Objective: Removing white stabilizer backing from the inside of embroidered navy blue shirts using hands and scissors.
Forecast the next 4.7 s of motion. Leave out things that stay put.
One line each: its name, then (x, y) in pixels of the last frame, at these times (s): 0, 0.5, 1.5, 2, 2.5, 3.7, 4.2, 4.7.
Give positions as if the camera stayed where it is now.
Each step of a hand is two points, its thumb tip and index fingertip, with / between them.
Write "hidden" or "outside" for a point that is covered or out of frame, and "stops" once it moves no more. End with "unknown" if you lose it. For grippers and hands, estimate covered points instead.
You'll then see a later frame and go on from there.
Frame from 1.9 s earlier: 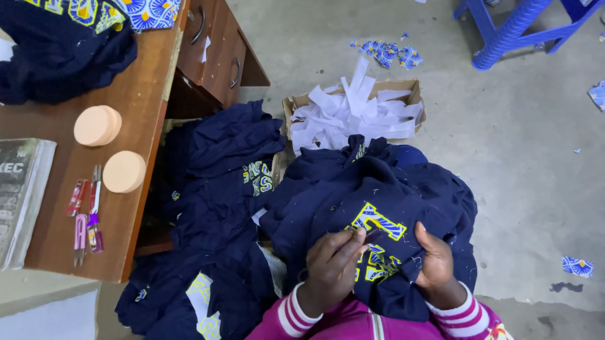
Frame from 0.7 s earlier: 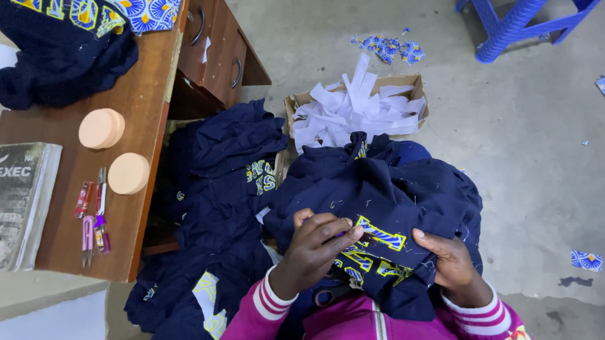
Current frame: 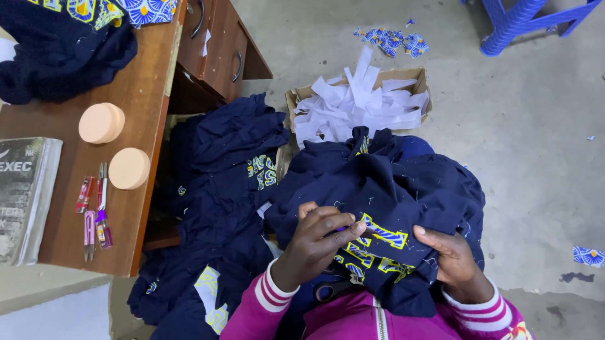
purple thread snips: (344, 228) (344, 229) (347, 224) (339, 233) (340, 233) (338, 233) (332, 238) (324, 234)
left hand: (351, 239)/(366, 225) (355, 240)/(366, 224) (359, 235)/(370, 222) (354, 239)/(360, 223) (354, 240)/(360, 225) (353, 236)/(360, 226) (351, 242)/(352, 227) (340, 240)/(338, 224)
right hand: (418, 229)/(398, 218) (417, 227)/(396, 215) (402, 261)/(390, 221) (419, 232)/(399, 236) (420, 231)/(404, 235) (423, 236)/(410, 239) (423, 222)/(398, 222) (427, 222)/(402, 220)

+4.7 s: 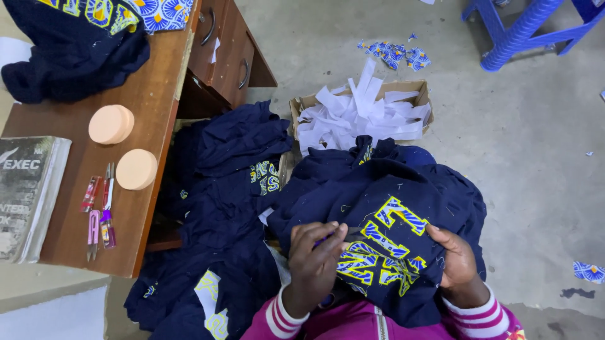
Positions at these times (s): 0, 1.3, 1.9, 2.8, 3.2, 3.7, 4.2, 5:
navy shirt with embroidered letters: (395, 230) (396, 233) (394, 232) (398, 234) (393, 230) (396, 222) (388, 216) (385, 213)
purple thread snips: (331, 237) (336, 226) hidden hidden hidden (373, 313) (128, 218) (122, 225)
pink thread snips: (94, 234) (94, 234) (94, 234) (94, 234) (94, 234) (94, 234) (94, 234) (100, 219)
left hand: (347, 244)/(346, 227) (346, 233)/(357, 232) (352, 257)/(347, 239) (344, 249)/(344, 242) (342, 245)/(340, 233) (379, 332)/(396, 325) (132, 210)/(117, 214) (95, 231)/(102, 235)
right hand: (432, 230)/(406, 226) (435, 229)/(409, 227) (434, 228)/(405, 226) (438, 230)/(410, 226) (439, 231)/(416, 224) (419, 245)/(412, 236) (415, 231)/(404, 227) (405, 224)/(397, 218)

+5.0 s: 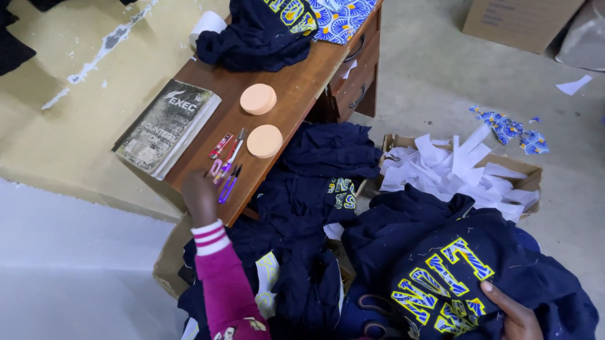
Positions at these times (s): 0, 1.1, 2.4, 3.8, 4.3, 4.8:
navy shirt with embroidered letters: (465, 266) (462, 275) (456, 272) (467, 284) stops
purple thread snips: (229, 185) (229, 185) (233, 175) (434, 282) (411, 263) (417, 265)
pink thread snips: (215, 169) (228, 139) hidden hidden hidden hidden
left hand: (208, 176)/(210, 182) (229, 141)/(224, 148) (227, 188)/(226, 176) (436, 279)/(460, 267) (433, 264)/(434, 254) (428, 279)/(446, 260)
right hand: (486, 287)/(477, 278) (481, 290)/(462, 285) (473, 311)/(469, 287) (480, 328)/(471, 324) (478, 327)/(476, 315) (498, 310)/(471, 295)

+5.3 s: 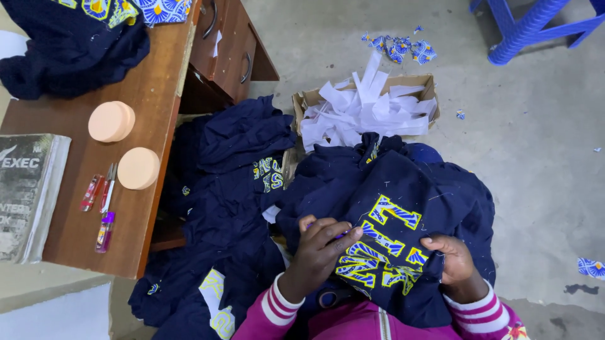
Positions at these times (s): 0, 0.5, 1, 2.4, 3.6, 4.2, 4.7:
purple thread snips: (340, 235) (341, 230) (335, 225) (376, 250) (380, 248) (381, 251) (379, 254)
left hand: (351, 247)/(362, 230) (350, 242)/(361, 227) (351, 234)/(355, 217) (373, 261)/(373, 241) (378, 260)/(375, 241) (381, 262)/(378, 244) (379, 261)/(380, 243)
right hand: (427, 241)/(406, 242) (430, 244)/(407, 242) (433, 233)/(409, 235) (406, 230)/(392, 227) (409, 230)/(401, 224) (411, 229)/(400, 231) (410, 235)/(403, 223)

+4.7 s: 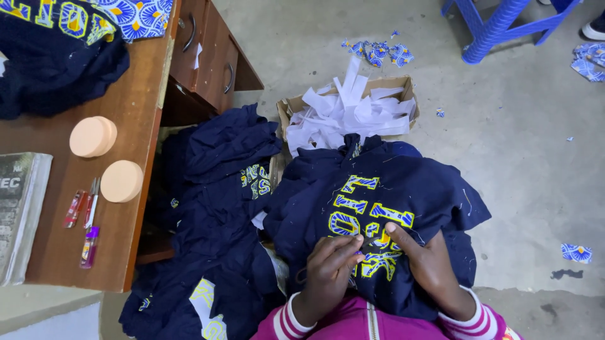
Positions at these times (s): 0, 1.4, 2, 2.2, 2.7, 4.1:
purple thread snips: (362, 249) (354, 236) (355, 240) stops
right hand: (390, 228)/(384, 218) (387, 232)/(380, 220) (387, 232)/(382, 217) (388, 232)/(380, 219) (405, 222)/(384, 215) (400, 229)/(380, 221)

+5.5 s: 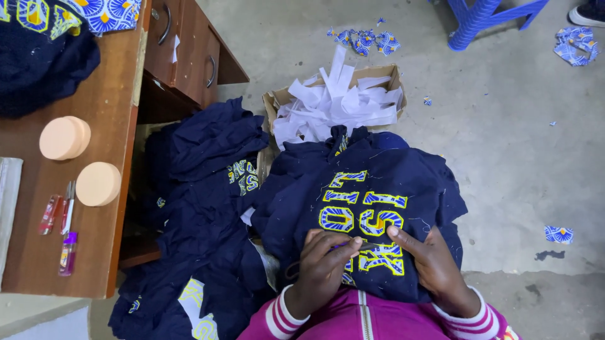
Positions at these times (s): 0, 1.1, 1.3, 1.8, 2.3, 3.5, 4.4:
purple thread snips: (354, 246) (351, 248) (351, 248) (354, 245) (356, 250) (358, 254) (362, 258)
left hand: (354, 251)/(361, 241) (360, 258)/(367, 244) (358, 259)/(367, 247) (355, 257)/(364, 244) (362, 266)/(370, 248) (365, 266)/(375, 252) (371, 268)/(380, 256)
right hand: (390, 229)/(378, 217) (387, 228)/(373, 227) (386, 228)/(374, 228) (385, 231)/(374, 228) (384, 233)/(375, 227) (383, 231)/(394, 256) (385, 229)/(378, 238)

